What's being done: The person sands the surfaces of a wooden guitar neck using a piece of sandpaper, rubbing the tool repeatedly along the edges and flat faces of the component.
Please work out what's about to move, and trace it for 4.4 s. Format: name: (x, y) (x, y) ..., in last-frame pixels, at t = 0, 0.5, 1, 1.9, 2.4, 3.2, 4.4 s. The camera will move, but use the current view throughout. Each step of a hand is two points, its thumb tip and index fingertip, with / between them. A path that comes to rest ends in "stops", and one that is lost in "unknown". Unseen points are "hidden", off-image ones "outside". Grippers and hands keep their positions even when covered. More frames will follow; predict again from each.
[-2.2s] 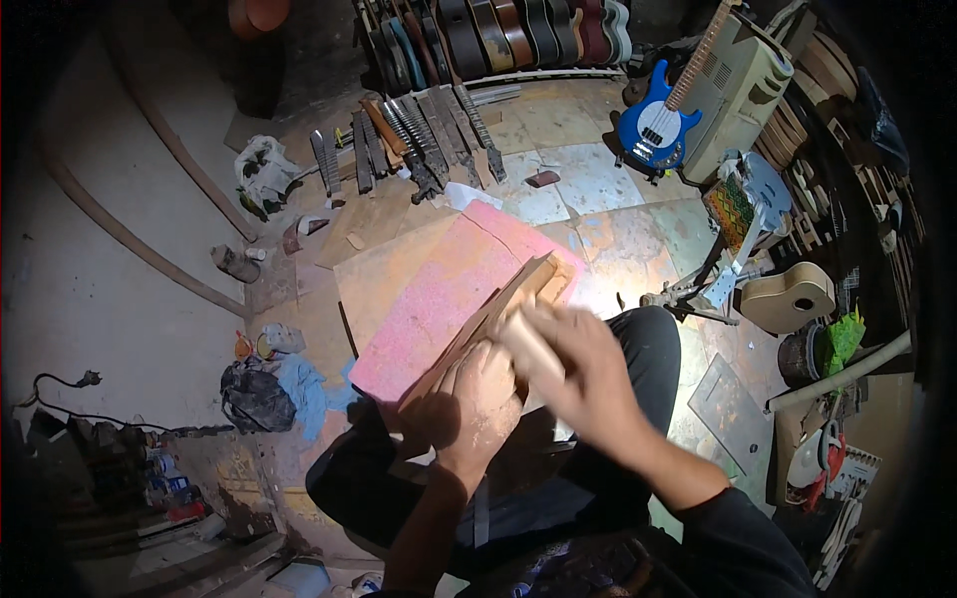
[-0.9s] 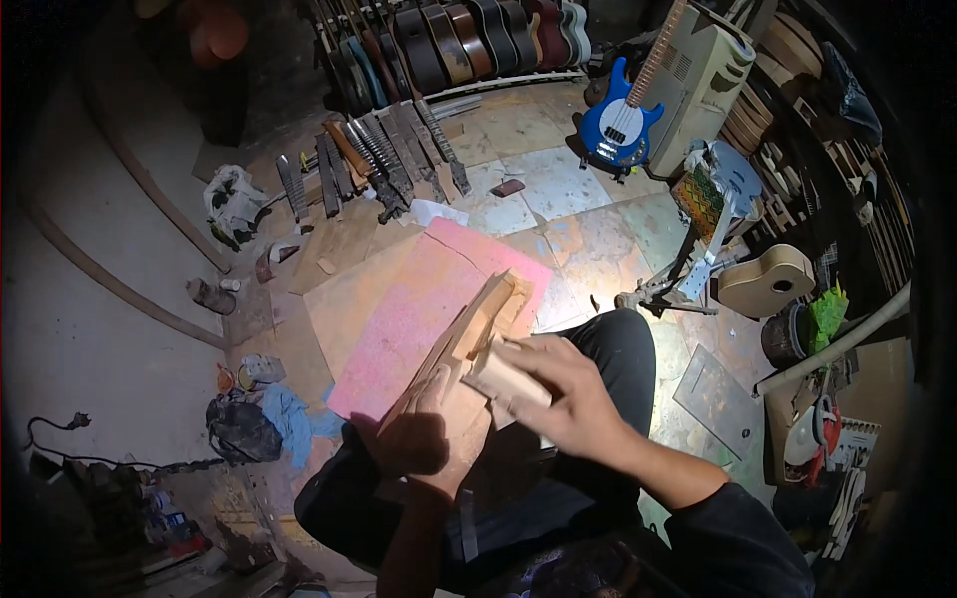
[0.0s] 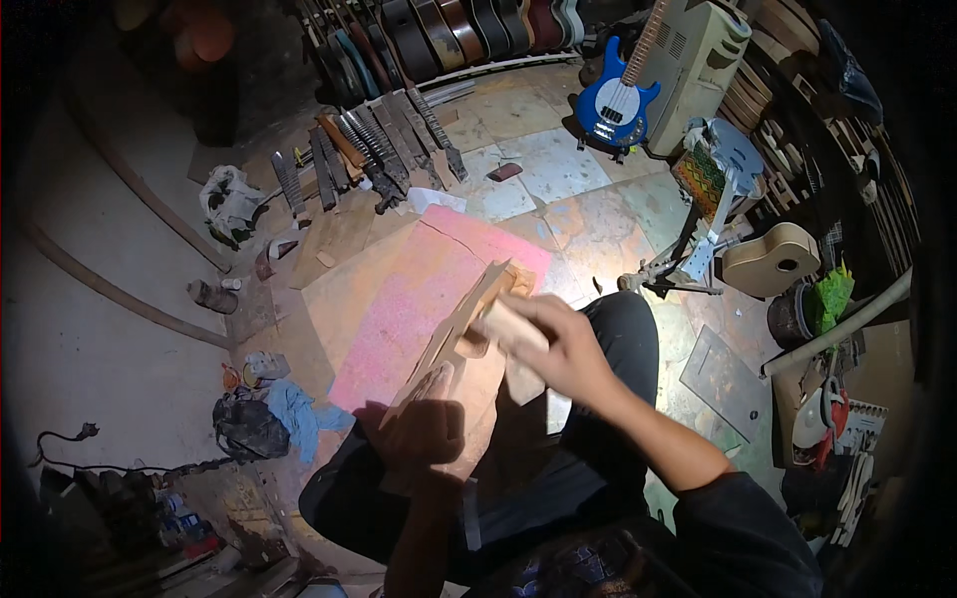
wooden guitar neck piece: (462, 347) (457, 344) (419, 304) (408, 282) (428, 262) (443, 301) (428, 316)
sandpaper block: (510, 329) (494, 361) (413, 353) (398, 330) (432, 288) (474, 270) (490, 237)
left hand: (467, 389)/(453, 405) (427, 400)/(420, 423) (402, 355)/(360, 328) (414, 328)/(371, 291) (447, 317)/(412, 272) (458, 344)/(426, 295) (436, 347)/(407, 305)
right hand: (506, 346)/(503, 297) (492, 386)/(489, 323) (407, 372)/(417, 320) (407, 360)/(396, 310) (437, 328)/(428, 278) (469, 302)/(461, 244) (498, 278)/(482, 241)

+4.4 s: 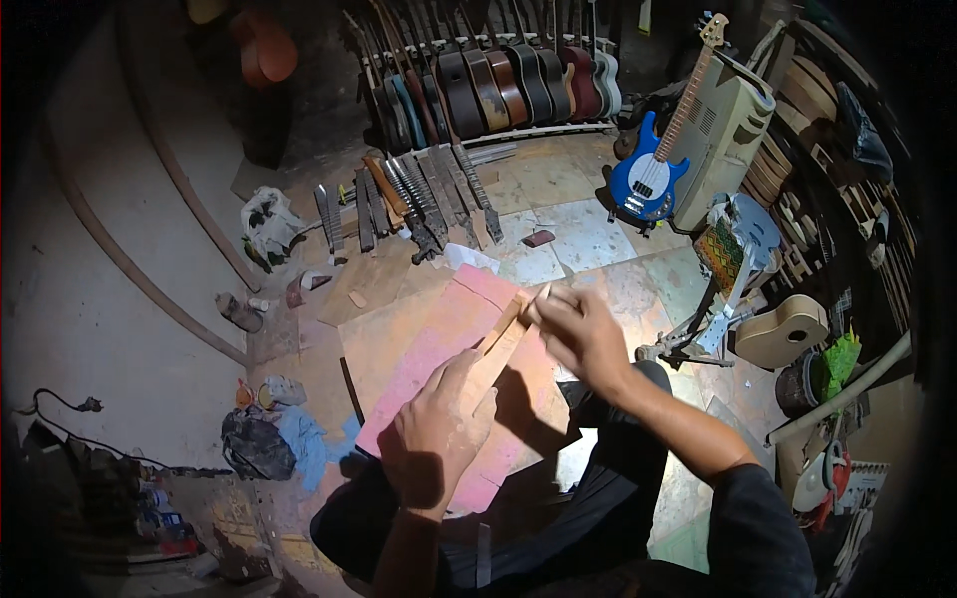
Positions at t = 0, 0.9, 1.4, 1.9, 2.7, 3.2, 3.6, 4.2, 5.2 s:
wooden guitar neck piece: (486, 366) (494, 378) (497, 378) (505, 374) (504, 375) (506, 379) (504, 375) (496, 382) (503, 387)
sandpaper block: (544, 303) (545, 319) (547, 302) (549, 289) (553, 287) (555, 312) (556, 295) (545, 319) (547, 329)
left hand: (489, 395)/(469, 354) (500, 399)/(485, 360) (501, 400)/(486, 362) (510, 404)/(497, 366) (509, 403)/(495, 367) (511, 404)/(496, 367) (508, 401)/(493, 363) (502, 402)/(484, 363) (508, 414)/(495, 377)
right hand: (546, 340)/(538, 306) (543, 356)/(529, 323) (537, 345)/(531, 311) (544, 328)/(533, 294) (545, 324)/(538, 287) (549, 340)/(540, 308) (545, 341)/(537, 310) (541, 356)/(534, 322) (543, 365)/(532, 332)

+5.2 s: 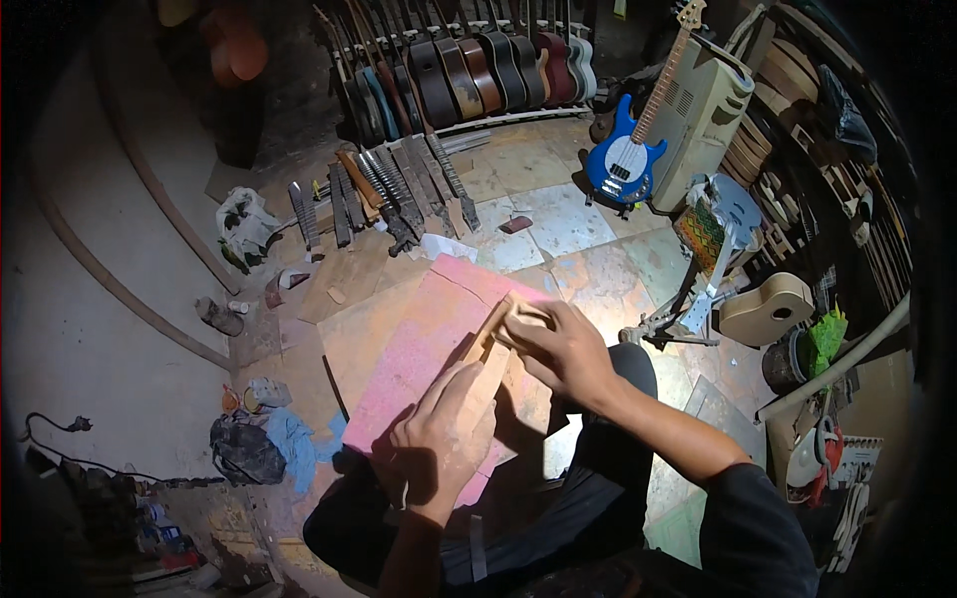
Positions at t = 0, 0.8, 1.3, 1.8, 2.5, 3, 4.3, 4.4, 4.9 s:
wooden guitar neck piece: (481, 380) (478, 380) (468, 389) (465, 392) (477, 381) (476, 387) (456, 357) (451, 366) (417, 339)
sandpaper block: (523, 317) (518, 360) (502, 373) (498, 378) (505, 337) (505, 341) (512, 366) (490, 405) (495, 326)
left hand: (488, 407)/(472, 370) (482, 402)/(463, 366) (480, 409)/(445, 376) (479, 410)/(447, 383) (484, 405)/(455, 375) (482, 409)/(451, 379) (445, 414)/(437, 377) (456, 412)/(425, 372) (403, 365)/(381, 333)
right hand: (522, 355)/(508, 322) (523, 372)/(506, 331) (503, 384)/(494, 338) (506, 395)/(492, 349) (504, 352)/(499, 314) (510, 357)/(502, 316) (513, 396)/(480, 318) (501, 422)/(466, 338) (484, 342)/(500, 299)

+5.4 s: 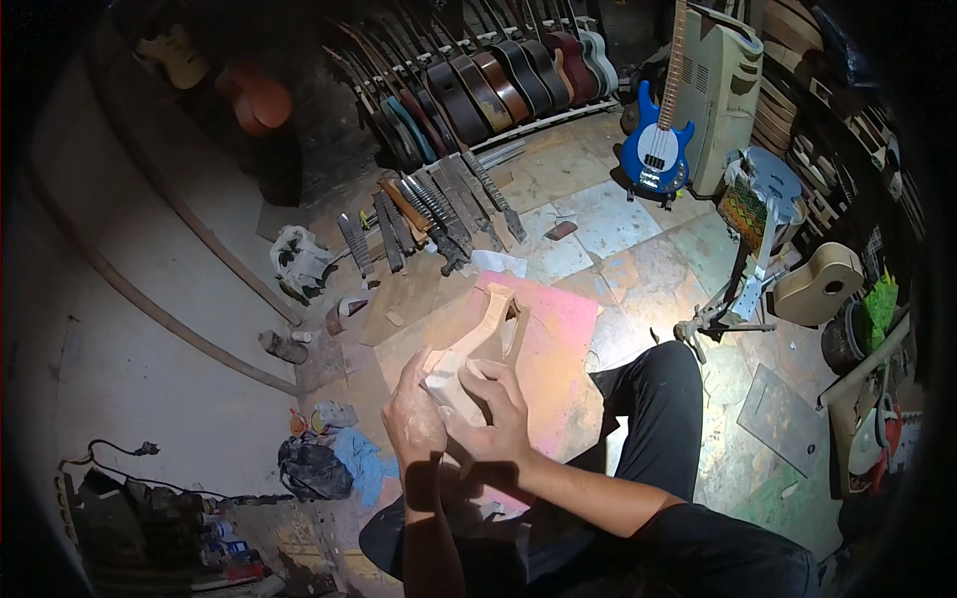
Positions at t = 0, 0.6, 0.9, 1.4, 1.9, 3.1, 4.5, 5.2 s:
wooden guitar neck piece: (461, 350) (475, 385) (492, 384) (495, 397) (500, 394) (484, 383) (498, 380) (502, 373)
sandpaper block: (455, 395) (500, 363) (535, 360) (534, 347) (518, 331) (536, 365) (584, 382) (552, 330)
left hand: (421, 375)/(420, 349) (496, 392)/(465, 364) (503, 400)/(472, 370) (508, 406)/(482, 377) (513, 403)/(485, 373) (493, 403)/(468, 376) (492, 410)/(469, 376) (507, 386)/(487, 362)
right hand: (447, 407)/(465, 374) (501, 375)/(501, 333) (530, 374)/(527, 337) (538, 361)/(539, 328) (525, 345)/(527, 314) (546, 381)/(538, 350) (585, 400)/(583, 366) (549, 366)/(550, 334)

